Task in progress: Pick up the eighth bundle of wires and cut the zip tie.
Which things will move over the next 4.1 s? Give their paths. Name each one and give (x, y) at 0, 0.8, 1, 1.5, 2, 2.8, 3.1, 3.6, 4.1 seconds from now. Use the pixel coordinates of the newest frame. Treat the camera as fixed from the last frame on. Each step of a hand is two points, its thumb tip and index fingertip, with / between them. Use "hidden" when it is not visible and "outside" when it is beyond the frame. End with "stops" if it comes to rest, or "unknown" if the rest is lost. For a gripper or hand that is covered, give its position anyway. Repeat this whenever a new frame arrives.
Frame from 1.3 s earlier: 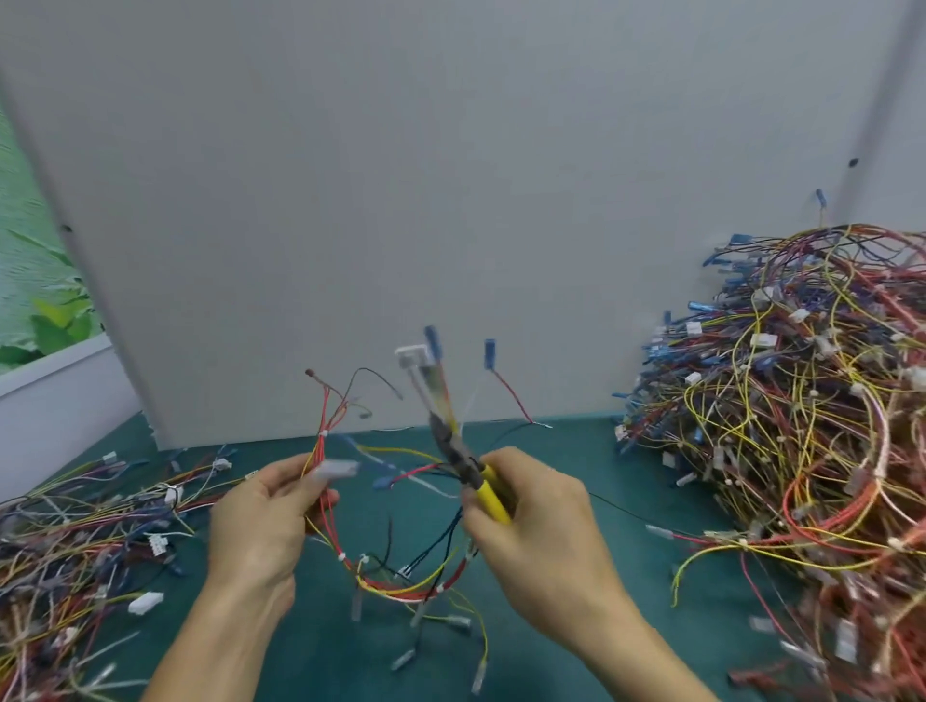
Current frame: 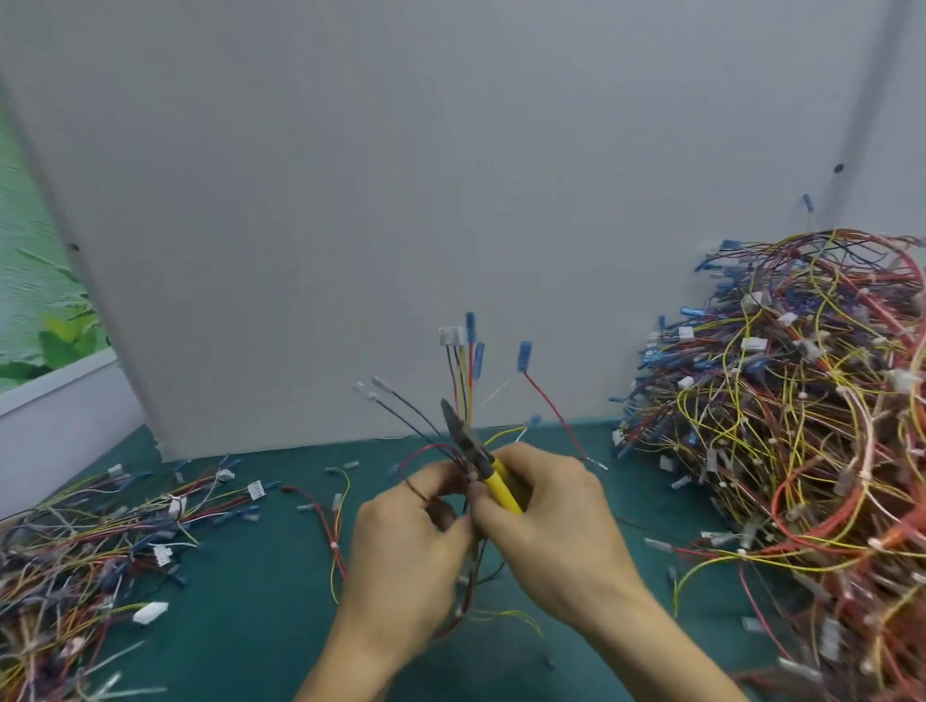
bundle of red, yellow and black wires with connectors: (469, 572) (459, 554) (483, 570) (474, 526) (491, 446) (478, 480) (478, 486) (510, 542) (501, 522)
yellow-handled cutting pliers: (486, 466) (538, 437) (506, 459) (636, 433) (683, 422) (706, 404) (701, 407) (683, 407) (542, 441)
left hand: (483, 506)/(504, 473) (471, 487)/(477, 465) (494, 528)/(532, 486) (411, 526)/(408, 616) (307, 451)/(315, 452) (297, 459)/(302, 435) (299, 456)/(305, 434) (328, 479)/(331, 486) (561, 557)/(543, 472)
right hand: (473, 484)/(487, 496) (495, 454)/(519, 459) (475, 466)/(518, 497) (597, 412)/(587, 432) (641, 392)/(642, 408) (666, 375)/(662, 389) (661, 374)/(654, 389) (641, 385)/(638, 397) (509, 454)/(526, 471)

